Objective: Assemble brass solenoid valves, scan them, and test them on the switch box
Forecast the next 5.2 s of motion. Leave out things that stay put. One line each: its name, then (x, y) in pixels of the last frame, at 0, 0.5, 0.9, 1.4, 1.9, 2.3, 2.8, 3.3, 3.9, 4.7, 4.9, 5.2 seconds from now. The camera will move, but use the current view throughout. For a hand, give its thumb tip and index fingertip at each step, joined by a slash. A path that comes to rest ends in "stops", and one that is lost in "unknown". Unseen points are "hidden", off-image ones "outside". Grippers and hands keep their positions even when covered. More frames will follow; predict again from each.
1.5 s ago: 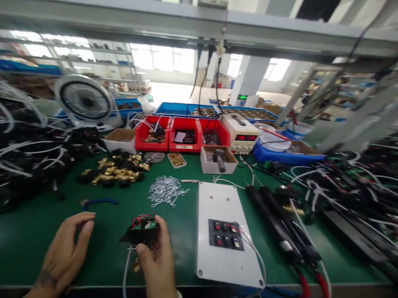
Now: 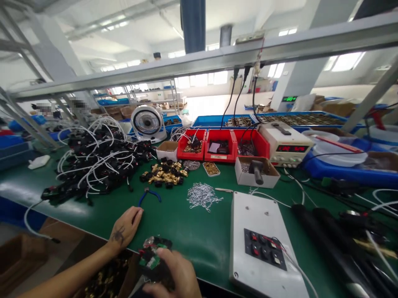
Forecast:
black actuator with brass valve: (155, 261) (172, 228) (181, 209) (169, 210) (169, 213) (172, 215) (169, 215) (172, 228) (167, 222) (157, 218) (161, 217) (159, 214)
left hand: (142, 211)/(143, 214) (142, 207)/(144, 209) (173, 208)/(187, 213) (166, 203)/(177, 208) (167, 210)/(178, 209) (170, 214)/(181, 208) (164, 223)/(178, 209) (159, 241)/(184, 215) (156, 203)/(185, 219) (154, 201)/(173, 212) (157, 199)/(174, 210) (152, 199)/(175, 207)

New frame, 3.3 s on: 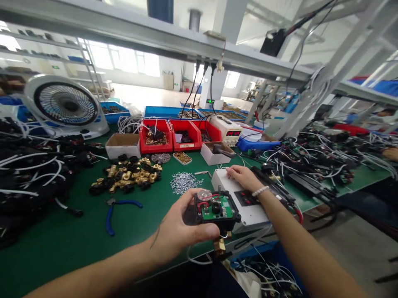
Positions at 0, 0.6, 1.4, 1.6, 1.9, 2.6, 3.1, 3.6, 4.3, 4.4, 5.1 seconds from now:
black actuator with brass valve: (215, 213) (208, 210) (203, 209) (204, 207) (203, 205) (201, 208) (198, 199) (194, 196) (188, 186) (189, 183) (184, 184)
left hand: (218, 229)/(211, 198) (197, 195)/(214, 201) (195, 192)/(212, 197) (192, 191)/(211, 195) (193, 191)/(208, 192) (201, 196)/(205, 184) (193, 186)/(200, 180) (190, 187)/(193, 176) (177, 174)/(189, 170) (173, 172)/(188, 170) (165, 177)/(189, 179)
right hand: (222, 169)/(227, 177) (223, 168)/(227, 177) (224, 168)/(227, 177) (224, 168)/(227, 177) (225, 165)/(230, 176) (227, 214)/(210, 213) (226, 176)/(229, 183) (221, 188)/(220, 169) (221, 174)/(224, 174) (220, 176)/(222, 177) (221, 173)/(225, 175)

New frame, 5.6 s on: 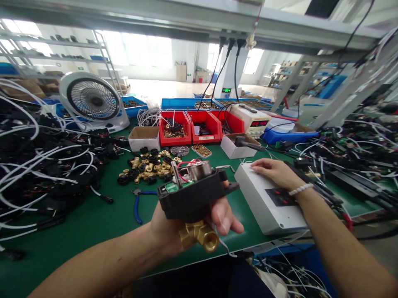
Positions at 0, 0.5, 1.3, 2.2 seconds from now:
black actuator with brass valve: (195, 199) (200, 199) (208, 199) (220, 185)
left hand: (215, 176)/(235, 182) (213, 182)/(240, 185) (223, 190)/(236, 207) (204, 174)/(228, 181)

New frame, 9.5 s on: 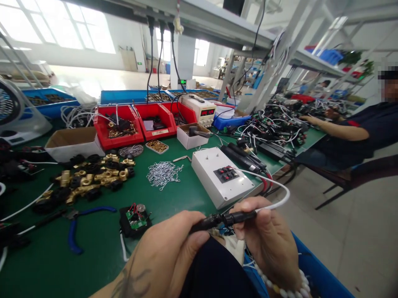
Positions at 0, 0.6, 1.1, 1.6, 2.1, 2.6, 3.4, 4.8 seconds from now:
black actuator with open circuit board and white cable: (135, 221) (135, 221) (135, 221) (135, 218) (161, 207) (159, 211) (127, 224) (117, 231)
white test lead with black connector: (239, 218) (240, 220) (230, 221) (214, 253) (202, 236) stops
left hand: (202, 231)/(207, 228) (206, 227)/(208, 255) (202, 226)/(208, 249) (143, 217)/(153, 193) (169, 206)/(165, 200) (169, 222)/(166, 196) (167, 247)/(144, 203) (167, 261)/(137, 201)
right hand: (264, 209)/(245, 208) (263, 209)/(245, 212) (254, 213)/(238, 213) (221, 248)/(226, 264) (215, 142)/(213, 145) (203, 148)/(206, 157) (202, 148)/(206, 157) (200, 156)/(203, 154)

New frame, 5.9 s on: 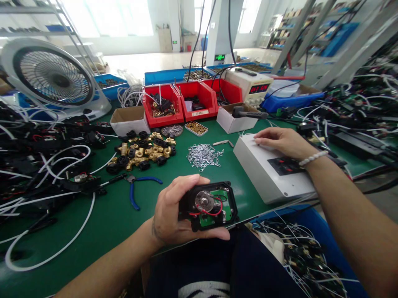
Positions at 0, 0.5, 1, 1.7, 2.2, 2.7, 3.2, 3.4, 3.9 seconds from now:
black actuator with open circuit board and white cable: (210, 206) (209, 206) (204, 188) (202, 179) (203, 181) (203, 179) (212, 189) (218, 193) (211, 196)
left hand: (231, 242)/(206, 174) (231, 243)/(205, 172) (207, 190)/(206, 173) (187, 161)/(213, 179) (188, 163)/(210, 180) (191, 166)/(205, 174) (221, 215)/(210, 171) (217, 205)/(218, 176) (206, 181)/(206, 191)
right hand: (252, 141)/(254, 140) (253, 141)/(254, 141) (252, 142)/(254, 141) (252, 142)/(253, 141) (253, 135)/(253, 140) (265, 123)/(261, 143) (227, 216)/(228, 165) (214, 214)/(221, 176) (205, 211)/(205, 182)

